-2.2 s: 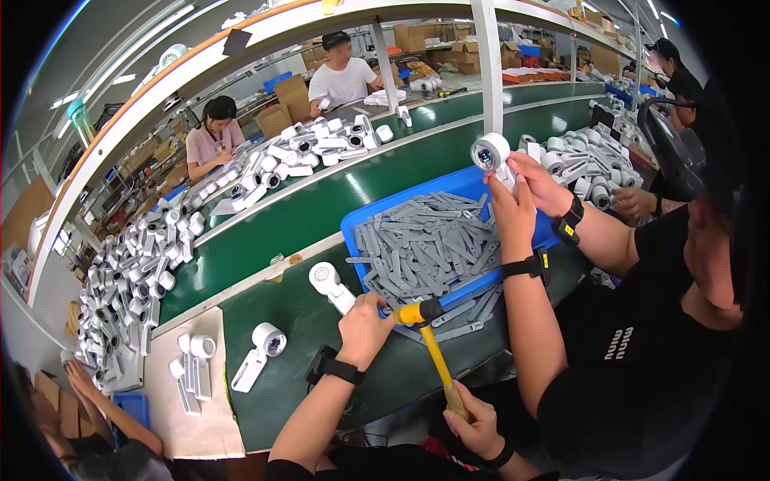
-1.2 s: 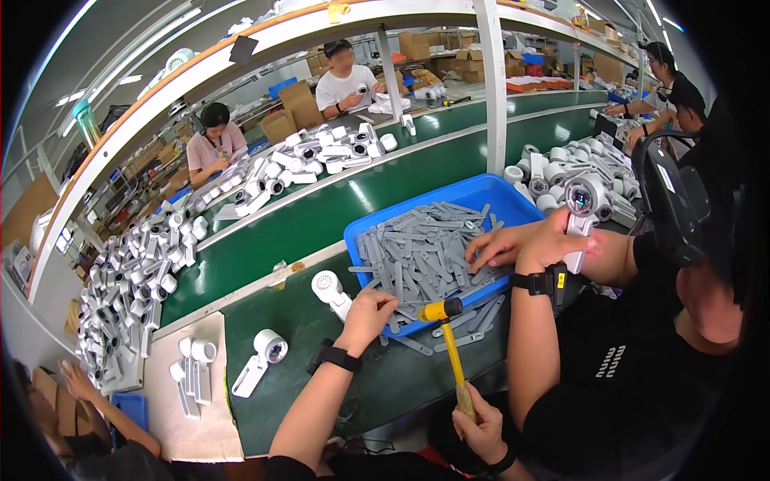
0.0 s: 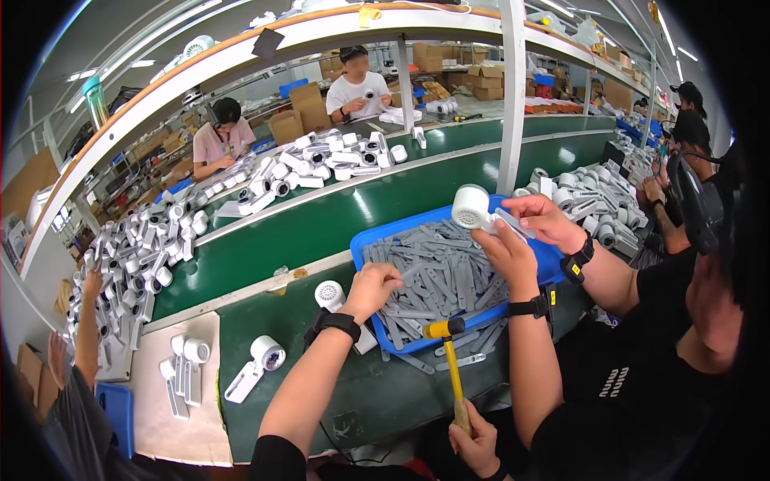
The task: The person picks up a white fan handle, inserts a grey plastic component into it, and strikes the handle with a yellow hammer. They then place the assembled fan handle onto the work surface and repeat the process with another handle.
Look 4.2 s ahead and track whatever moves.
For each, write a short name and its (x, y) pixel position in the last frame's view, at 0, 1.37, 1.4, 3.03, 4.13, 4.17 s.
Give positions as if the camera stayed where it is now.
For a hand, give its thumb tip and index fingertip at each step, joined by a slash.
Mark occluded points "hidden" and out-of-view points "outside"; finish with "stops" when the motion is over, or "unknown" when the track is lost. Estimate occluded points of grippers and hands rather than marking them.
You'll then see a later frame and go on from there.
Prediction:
yellow hammer: (454, 370) (360, 404) (354, 402) (276, 377) (270, 395) (270, 396)
grey plastic strip: (405, 275) (255, 370) (254, 370) (259, 373) (256, 378) (256, 379)
left hand: (399, 286)/(395, 281) (250, 375)/(248, 363) (250, 375)/(249, 363) (260, 382)/(253, 372) (261, 387)/(250, 377) (261, 387)/(251, 378)
right hand: (452, 429)/(461, 398) (388, 456)/(383, 425) (386, 455)/(380, 424) (316, 411)/(300, 380) (316, 426)/(294, 401) (315, 427)/(293, 401)

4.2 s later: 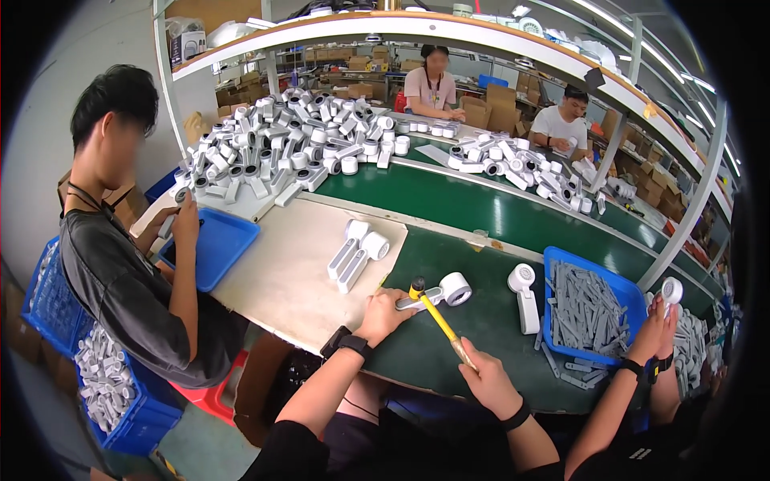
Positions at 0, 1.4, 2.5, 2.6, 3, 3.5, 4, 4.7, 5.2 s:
yellow hammer: (443, 323) (441, 324) (474, 334) (490, 344) (514, 348) (514, 348) (510, 353) (504, 347) (497, 351)
white fan handle: (433, 296) (429, 297) (411, 278) (377, 257) stops
white fan handle: (525, 296) (525, 296) (525, 296) (525, 296) (525, 296) (515, 288) (482, 322) (489, 320) (488, 321)
grey plastic strip: (413, 302) (410, 302) (398, 282) hidden hidden hidden hidden hidden hidden
left hand: (413, 312)/(406, 298) (408, 314)/(399, 303) (387, 293)/(388, 270) (365, 279)/(364, 257) (492, 305)/(505, 286) (493, 323)/(501, 296) (449, 329)/(448, 318) (466, 333)/(460, 323) (468, 332)/(461, 321)
right hand: (462, 369)/(463, 338) (461, 369)/(465, 338) (479, 384)/(492, 354) (489, 394)/(506, 365) (498, 399)/(511, 373) (502, 398)/(510, 373) (499, 400)/(511, 373) (506, 404)/(521, 374) (506, 403)/(517, 372)

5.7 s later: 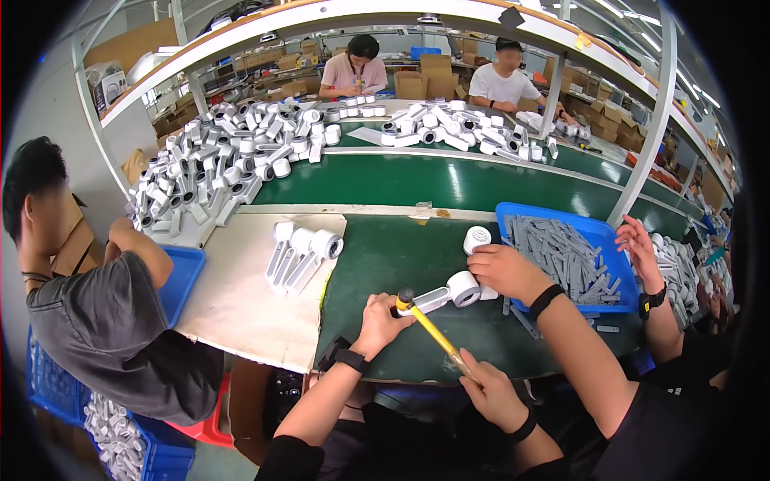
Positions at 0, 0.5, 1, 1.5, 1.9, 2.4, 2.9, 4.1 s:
yellow hammer: (436, 333) (433, 332) (443, 332) (467, 321) (481, 317) (455, 331) (431, 326) (404, 334)
white fan handle: (440, 297) (440, 297) (442, 296) (440, 297) (435, 300) (408, 302) (409, 294) (401, 298)
left hand: (411, 319)/(405, 305) (413, 318)/(405, 306) (413, 319)/(406, 303) (411, 322)/(404, 306) (408, 317)/(401, 302) (385, 322)/(372, 314) (394, 313)/(384, 307) (383, 322)/(369, 313)
right hand: (467, 384)/(468, 351) (467, 379)/(466, 347) (471, 384)/(472, 353) (486, 370)/(492, 337) (491, 370)/(501, 338) (474, 383)/(482, 350) (460, 372)/(461, 338) (439, 386)/(433, 353)

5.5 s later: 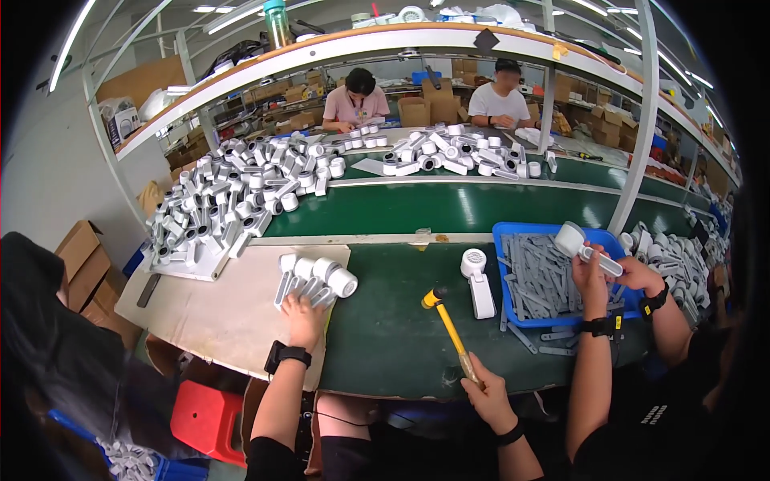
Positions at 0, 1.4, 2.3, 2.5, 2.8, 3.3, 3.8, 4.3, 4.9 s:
yellow hammer: (451, 331) (472, 331) (448, 328) (434, 332) (432, 334) (410, 342) (402, 353) (428, 338) (441, 336)
white fan handle: (328, 292) (310, 276) stops
white fan handle: (478, 281) (434, 309) (418, 315) (417, 316) (415, 317) (408, 317) (408, 318) (407, 319) (383, 323)
left hand: (324, 306)/(309, 299) (415, 333)/(413, 311) (399, 332)/(390, 325) unknown
right hand: (465, 382)/(472, 352) (473, 389)/(482, 357) (463, 385)/(467, 352) (463, 386)/(463, 352) (458, 388)/(456, 355) (448, 388)/(442, 356) (444, 394)/(434, 363) (456, 382)/(453, 351) (463, 390)/(466, 355)

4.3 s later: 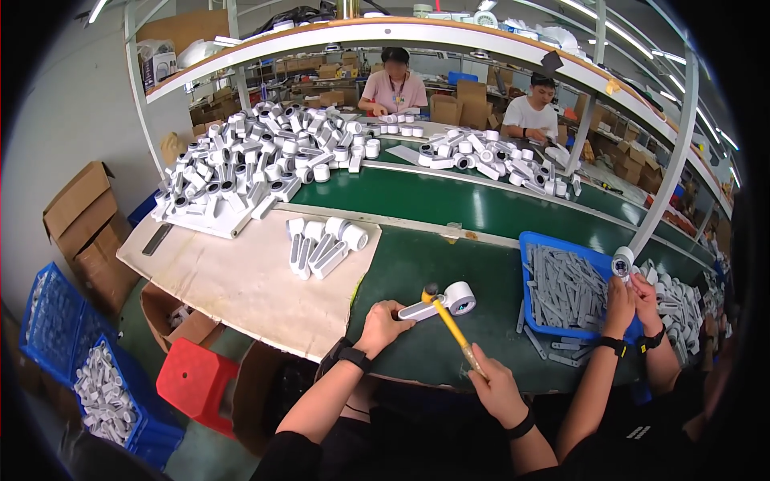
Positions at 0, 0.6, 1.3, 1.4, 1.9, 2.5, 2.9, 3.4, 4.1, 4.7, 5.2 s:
yellow hammer: (454, 327) (465, 327) (431, 327) (425, 332) (412, 343) (442, 325) (461, 315) (493, 323) (472, 348) (464, 334) (450, 338)
white fan handle: (437, 305) (414, 305) (408, 306) (409, 306) (413, 304) (413, 302) (336, 261) (343, 257) stops
white fan handle: (623, 268) (623, 268) (623, 268) (623, 268) (623, 268) (623, 268) (623, 268) (623, 268) (498, 301) (466, 305) (448, 312)
left hand: (412, 324)/(404, 314) (379, 301)/(395, 305) (390, 323)/(384, 314) (389, 325)/(382, 314) (389, 328)/(381, 317) (398, 318)/(391, 306) (328, 277)/(318, 268) (487, 332)/(490, 308) (430, 335)/(431, 318) (423, 329)/(419, 319) (411, 337)/(403, 325)
right hand: (473, 374)/(476, 343) (478, 383)/(486, 350) (455, 379)/(455, 347) (454, 379)/(453, 348) (443, 385)/(440, 354) (460, 370)/(464, 341) (465, 367)/(470, 339) (480, 379)/(493, 351) (475, 401)/(485, 372) (479, 392)/(483, 360) (471, 396)/(473, 363)

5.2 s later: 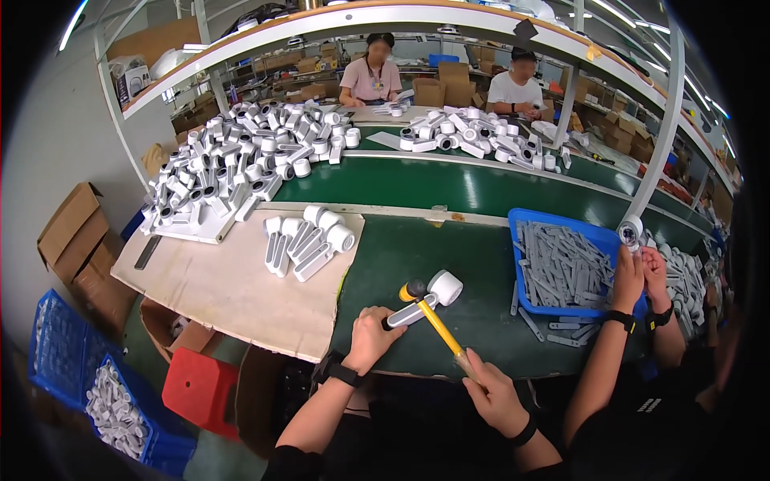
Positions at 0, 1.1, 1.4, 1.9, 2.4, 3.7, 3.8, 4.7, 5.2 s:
yellow hammer: (439, 327) (423, 334) (440, 331) (460, 330) (416, 333) (433, 325) (443, 319) (457, 310) (458, 306)
white fan handle: (425, 304) (434, 304) (449, 307) (413, 303) (407, 305) (402, 307) (406, 305) (340, 252) (340, 252)
left hand: (402, 328)/(393, 316) (388, 329)/(377, 319) (392, 326)/(382, 317) (371, 314)/(370, 313) (384, 326)/(376, 318) (380, 331)/(370, 313) (391, 323)/(382, 301) (373, 300)/(369, 279) (413, 339)/(410, 333)
right hand: (466, 385)/(466, 352) (454, 382)/(455, 349) (461, 372)/(463, 339) (472, 384)/(479, 351) (452, 379)/(449, 348) (458, 371)/(459, 339) (458, 368)/(463, 336) (462, 357)/(464, 329) (458, 350)/(462, 322)

